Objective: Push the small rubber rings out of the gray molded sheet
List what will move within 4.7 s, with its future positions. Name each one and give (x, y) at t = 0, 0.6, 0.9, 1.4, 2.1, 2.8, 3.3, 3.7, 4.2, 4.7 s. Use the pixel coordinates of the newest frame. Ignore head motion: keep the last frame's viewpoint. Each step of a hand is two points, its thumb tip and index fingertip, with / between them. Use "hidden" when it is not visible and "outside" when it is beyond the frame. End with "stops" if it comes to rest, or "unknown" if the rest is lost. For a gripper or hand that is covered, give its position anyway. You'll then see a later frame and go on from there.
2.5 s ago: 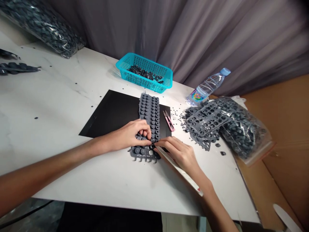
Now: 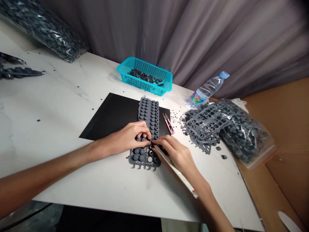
long white stick tool: (175, 171) (195, 152) (180, 167) (179, 170) (173, 176) (179, 172) (176, 173) (169, 180) (184, 169) (180, 173)
right hand: (155, 147)/(155, 143) (184, 130)/(185, 126) (161, 146)/(160, 143) (157, 149)/(157, 147) (155, 148)/(154, 141) (156, 152)/(156, 149) (156, 148)/(156, 144) (156, 147)/(155, 142) (165, 143)/(163, 138) (158, 150)/(156, 147)

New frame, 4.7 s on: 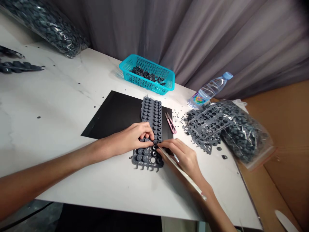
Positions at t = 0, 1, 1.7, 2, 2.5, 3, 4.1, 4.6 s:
long white stick tool: (182, 173) (185, 170) (180, 174) (175, 180) (186, 166) (201, 153) (181, 173) (176, 178)
right hand: (161, 149)/(159, 146) (164, 149)/(162, 145) (160, 148)/(157, 144) (158, 148)/(157, 143) (178, 137)/(178, 131) (188, 135)/(188, 130) (159, 150)/(159, 148) (158, 147)/(157, 142)

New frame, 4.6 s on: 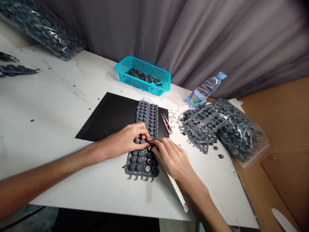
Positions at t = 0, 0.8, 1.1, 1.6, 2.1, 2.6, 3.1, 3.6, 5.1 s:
long white stick tool: (171, 179) (179, 172) (179, 173) (175, 176) (180, 175) (196, 157) (179, 167) (175, 169) (178, 169)
right hand: (154, 148)/(153, 143) (159, 151)/(157, 147) (156, 151)/(156, 148) (156, 149)/(154, 142) (172, 141)/(169, 134) (179, 138)/(182, 127) (157, 151)/(156, 146) (156, 147)/(154, 142) (156, 150)/(155, 145)

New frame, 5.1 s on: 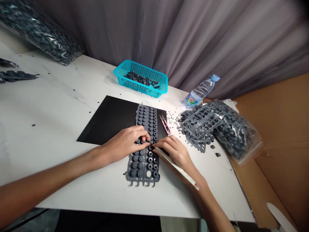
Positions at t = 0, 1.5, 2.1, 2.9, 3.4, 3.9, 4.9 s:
long white stick tool: (177, 168) (177, 170) (172, 173) (180, 171) (176, 174) (170, 179) (178, 168)

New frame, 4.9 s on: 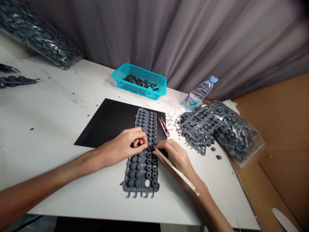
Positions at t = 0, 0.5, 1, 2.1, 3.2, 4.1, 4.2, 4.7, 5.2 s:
long white stick tool: (177, 171) (174, 171) (171, 175) (177, 172) (166, 177) (190, 155) (188, 155) (177, 159) (176, 164)
left hand: (146, 145)/(145, 148) (148, 144)/(149, 142) (148, 145)/(149, 142) (148, 146)/(149, 143) (148, 146)/(148, 142) (125, 116)/(123, 117) (128, 117)/(126, 114) (148, 141)/(147, 137) (148, 140)/(148, 139)
right hand: (156, 152)/(156, 149) (153, 152)/(154, 149) (153, 149)/(152, 143) (154, 152)/(155, 150) (159, 144)/(158, 139) (180, 139)/(180, 139) (177, 139)/(178, 139) (157, 146)/(156, 145) (156, 146)/(156, 146)

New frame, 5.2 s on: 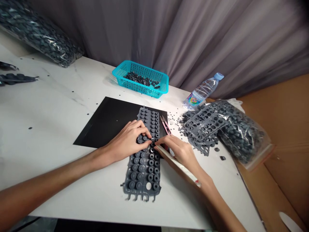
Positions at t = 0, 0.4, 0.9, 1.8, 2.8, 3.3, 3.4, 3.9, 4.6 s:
gray molded rubber sheet: (146, 147) (146, 147) (146, 147) (147, 147) (146, 148) (146, 147) (146, 148) (145, 153) (145, 154)
long white stick tool: (178, 166) (177, 166) (175, 168) (190, 152) (174, 169) (175, 163) (189, 155) (190, 156) (177, 164)
left hand: (149, 140)/(150, 138) (149, 141)/(149, 139) (150, 141)/(149, 139) (150, 142)/(149, 140) (150, 141)/(147, 141) (150, 142)/(146, 141) (150, 142)/(146, 142) (148, 143)/(144, 146) (147, 141)/(150, 138)
right hand: (158, 146)/(158, 146) (157, 145)/(158, 144) (156, 145)/(155, 140) (179, 134)/(179, 130) (157, 146)/(155, 141) (168, 136)/(168, 130) (178, 133)/(178, 128) (174, 137)/(173, 130) (157, 147)/(155, 146)

